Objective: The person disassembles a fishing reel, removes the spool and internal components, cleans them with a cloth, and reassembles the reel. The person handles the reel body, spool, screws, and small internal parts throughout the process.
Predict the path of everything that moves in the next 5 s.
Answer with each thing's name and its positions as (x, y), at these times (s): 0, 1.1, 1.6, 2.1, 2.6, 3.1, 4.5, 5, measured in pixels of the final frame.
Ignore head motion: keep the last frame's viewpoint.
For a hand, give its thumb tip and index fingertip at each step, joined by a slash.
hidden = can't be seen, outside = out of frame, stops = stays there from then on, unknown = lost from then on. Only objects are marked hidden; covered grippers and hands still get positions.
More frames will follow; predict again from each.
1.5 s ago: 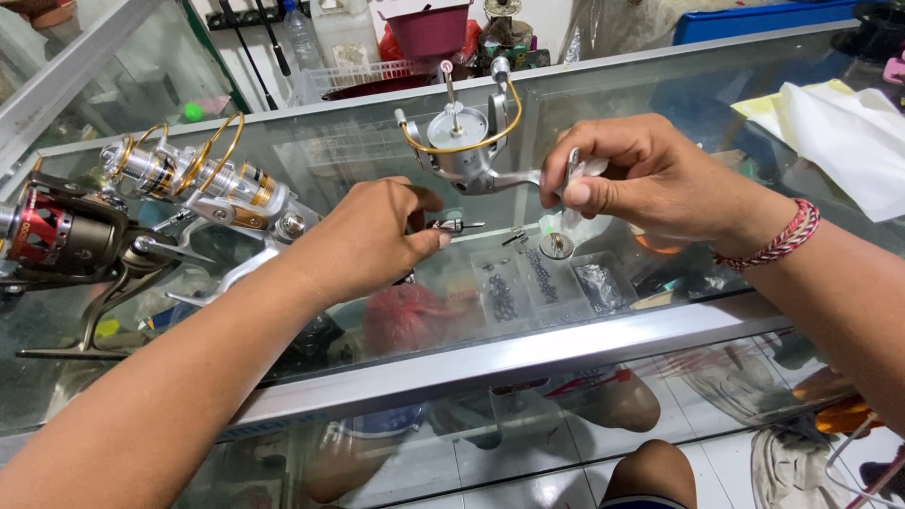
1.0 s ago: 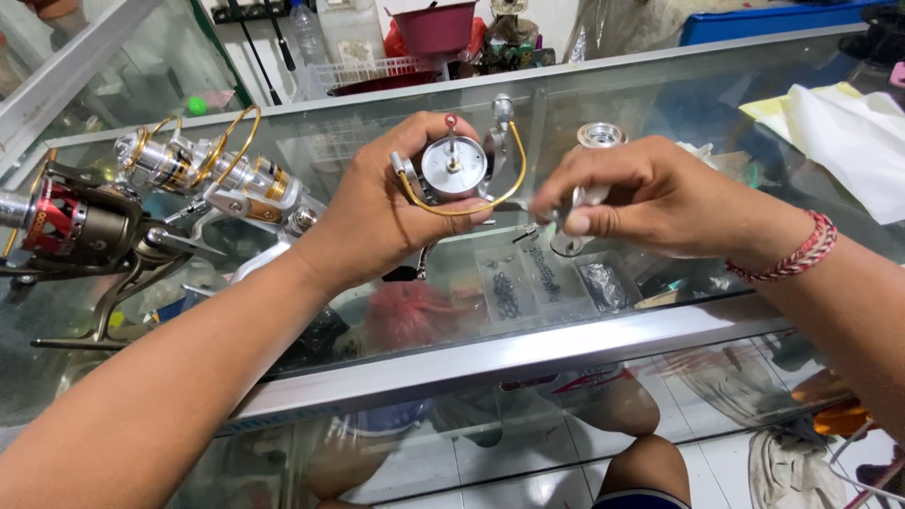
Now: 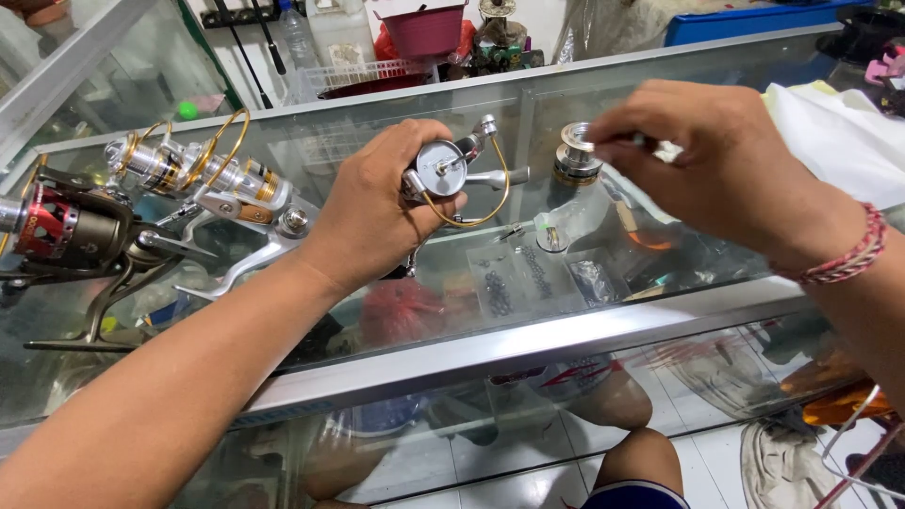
silver reel body with gold bail: (440, 170) (398, 159) (402, 167) (405, 159) (437, 171) (406, 156) (461, 187) (420, 154)
crumpled white tissue: (667, 150) (667, 150) (667, 150) (667, 150) (667, 150) hidden hidden (627, 177)
left hand: (464, 196)/(456, 145) (423, 184)/(400, 144) (437, 193)/(408, 155) (438, 186)/(414, 144) (445, 191)/(449, 144) (428, 186)/(415, 130) (474, 203)/(480, 162) (444, 184)/(426, 122)
right hand: (592, 154)/(592, 144) (524, 185)/(507, 186) (509, 193)/(488, 205) (563, 158)/(543, 146) (454, 192)/(452, 172) (498, 139)/(500, 128) (499, 150)/(501, 136) (630, 178)/(637, 179)

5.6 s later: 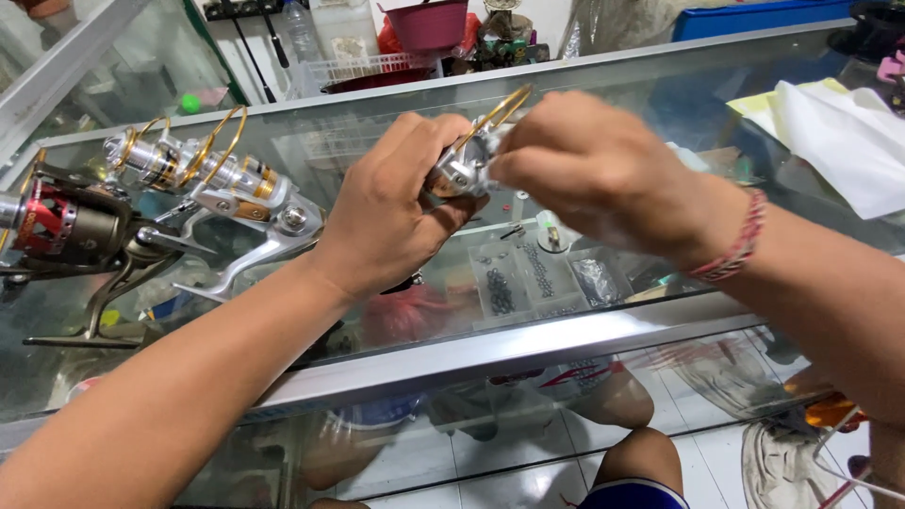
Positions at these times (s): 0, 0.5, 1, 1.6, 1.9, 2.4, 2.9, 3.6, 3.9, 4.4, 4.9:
silver reel body with gold bail: (461, 165) (448, 155) (456, 166) (452, 157) (440, 143) (444, 163) (415, 128) (427, 123) (447, 110) (471, 127) (476, 143)
crank handle with black knob: (414, 277) (414, 277) (414, 277) (414, 277) (414, 277) (414, 277) (414, 277) (414, 277) (414, 277) (438, 230) (442, 227)
crumpled white tissue: (498, 144) (530, 162) (495, 178) (526, 135) (560, 129) (579, 106) (593, 90) (551, 163) (558, 154) (560, 163) (554, 178)
left hand: (474, 195)/(470, 137) (452, 171)/(455, 128) (469, 196)/(462, 135) (479, 182)/(466, 130) (460, 169)/(450, 118) (476, 183)/(468, 133) (448, 157)/(425, 107) (456, 168)/(437, 97) (440, 206)/(417, 190) (456, 229)/(447, 222) (459, 222)/(455, 229)
right hand: (500, 171)/(504, 167) (520, 141)/(530, 140) (493, 173)/(486, 167) (546, 124)/(516, 89) (541, 142)/(510, 152) (483, 158)/(472, 164) (560, 92)/(546, 71) (518, 181)/(501, 172) (518, 164)/(512, 165) (536, 172)/(527, 173) (546, 186)/(536, 187)

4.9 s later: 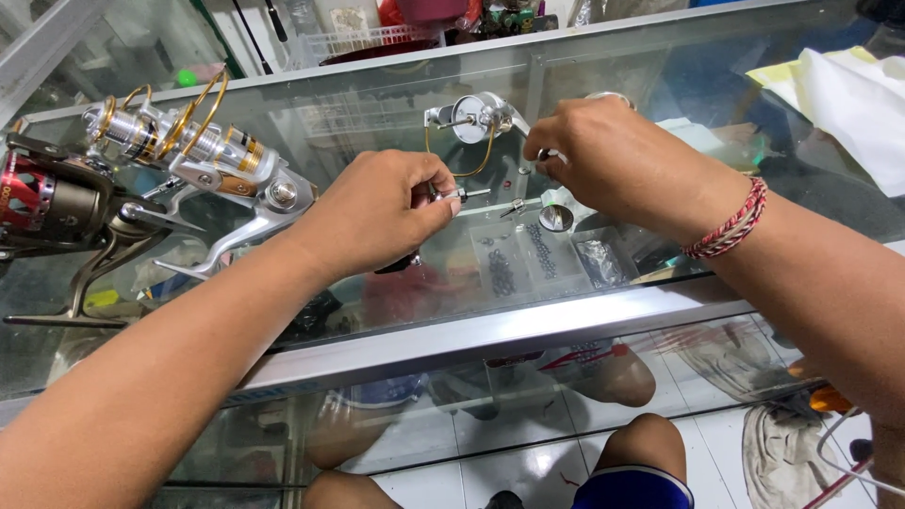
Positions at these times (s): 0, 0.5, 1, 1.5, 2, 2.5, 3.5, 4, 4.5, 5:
crank handle with black knob: (433, 206) (436, 226) (450, 223) (440, 226) (441, 225) (446, 222) (435, 218) (421, 223) (416, 217) (416, 218)
crumpled white tissue: (554, 156) (537, 140) (542, 164) (547, 148) (545, 155) (562, 161) (616, 133) (632, 120) (673, 126) (719, 133)
left hand: (455, 203)/(451, 210) (468, 201)/(466, 205) (476, 187)/(470, 215) (474, 181)/(479, 197) (478, 172)/(478, 196) (483, 177)/(479, 208) (461, 204)/(448, 235) (430, 212)/(406, 235) (429, 203)/(416, 238) (432, 205)/(426, 230)
right hand: (547, 165)/(537, 166) (513, 164)/(500, 146) (497, 174)/(507, 173) (503, 178)/(512, 167) (497, 170)/(520, 163) (517, 170)/(527, 173) (590, 166)/(578, 161) (595, 152)/(573, 137) (559, 169)/(531, 159) (658, 123)/(655, 106)

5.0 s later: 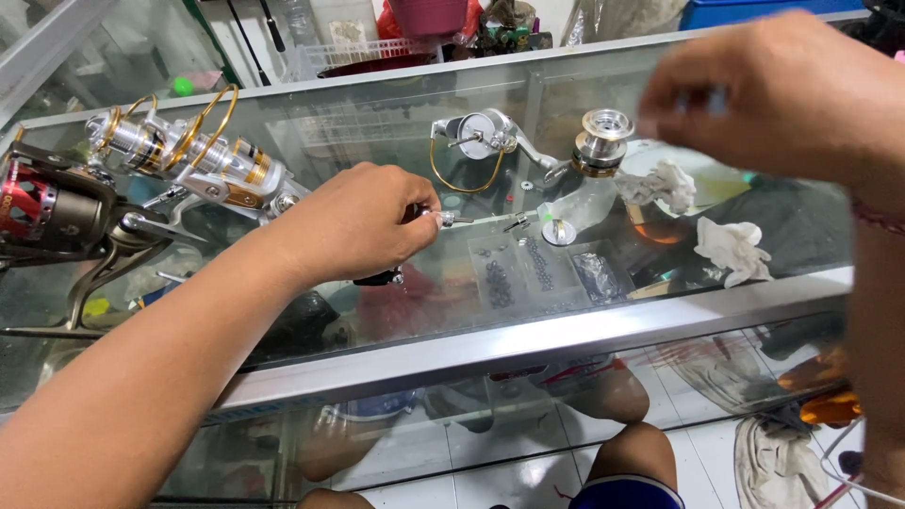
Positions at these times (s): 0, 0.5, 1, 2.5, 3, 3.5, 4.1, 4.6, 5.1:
silver reel body with gold bail: (479, 136) (479, 136) (482, 137) (469, 85) (448, 116) (412, 153) (433, 169) (442, 175) (443, 184)
crank handle with black knob: (414, 233) (413, 229) (406, 187) (407, 200) (419, 235) hidden hidden hidden hidden
small metal handle screw: (516, 222) (516, 222) (516, 222) (516, 222) (516, 222) (516, 222) (494, 208) (490, 209) (500, 211)
left hand: (429, 220)/(423, 244) (443, 218)/(426, 234) (424, 164)/(431, 157) (426, 167)/(419, 172) (467, 186)/(454, 143) (456, 193)/(433, 199) (470, 187)/(446, 209) (482, 196)/(461, 220) (495, 215)/(474, 230)
right hand: (652, 141)/(649, 125) (639, 139)/(619, 116) (554, 165)/(545, 170) (537, 199)/(532, 206) (500, 253)/(491, 244) (518, 218)/(506, 198) (495, 216)/(512, 204) (505, 224)/(498, 218) (498, 230)/(505, 206)

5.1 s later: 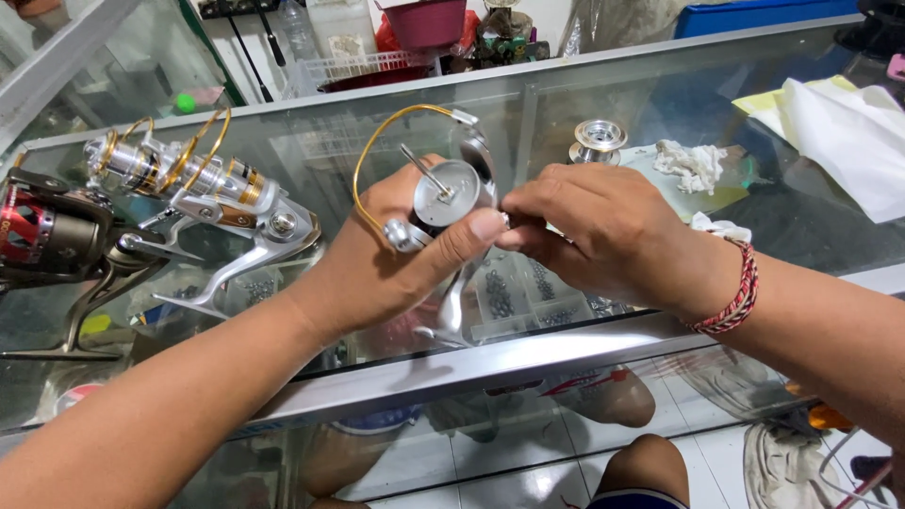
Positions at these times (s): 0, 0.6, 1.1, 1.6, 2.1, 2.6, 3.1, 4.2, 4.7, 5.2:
left hand: (499, 224)/(478, 238) (504, 240)/(477, 249) (496, 225)/(476, 231) (489, 206)/(474, 220) (486, 210)/(457, 224) (495, 219)/(473, 226) (491, 215)/(465, 224) (486, 213)/(461, 222) (488, 209)/(462, 213) (499, 225)/(481, 227)
right hand: (502, 238)/(509, 214) (492, 284)/(526, 224) (499, 247)/(516, 211) (497, 255)/(522, 207) (501, 228)/(517, 197) (503, 233)/(535, 217) (501, 253)/(538, 227) (499, 238)/(512, 207) (502, 234)/(515, 204) (503, 234)/(521, 214)

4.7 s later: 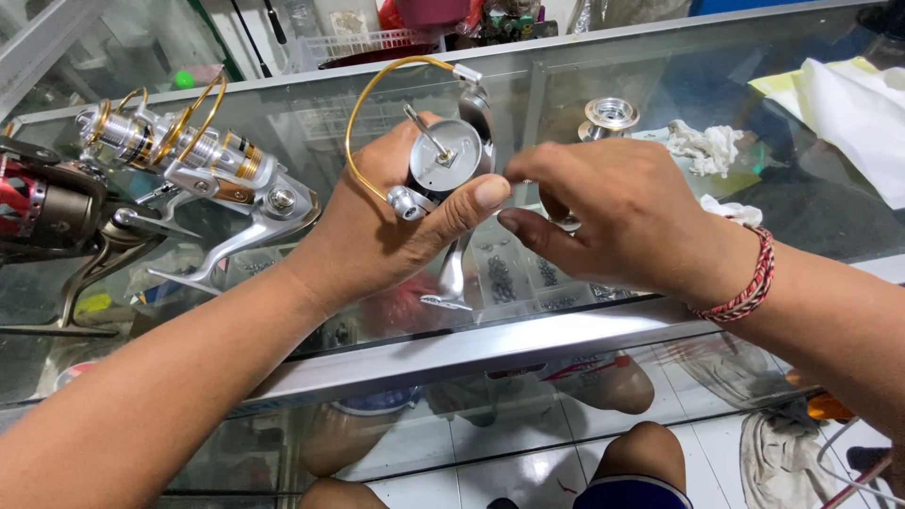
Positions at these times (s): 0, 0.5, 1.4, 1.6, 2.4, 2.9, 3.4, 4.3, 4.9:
silver reel body with gold bail: (445, 158) (459, 170) (458, 162) (454, 161) (461, 169) (469, 174) stops
left hand: (495, 190)/(467, 195) (506, 207)/(486, 210) (505, 195)/(482, 191) (503, 192)/(476, 193) (511, 201)/(476, 208) (517, 207)/(490, 190) (519, 206)/(489, 203) (519, 210)/(493, 183) (519, 207)/(497, 180)
right hand: (507, 218)/(522, 187) (509, 217)/(527, 198) (508, 234)/(522, 204) (510, 229)/(527, 201) (511, 213)/(518, 193) (517, 216)/(531, 209) (519, 208)/(541, 218) (508, 210)/(536, 116) (513, 209)/(536, 103)

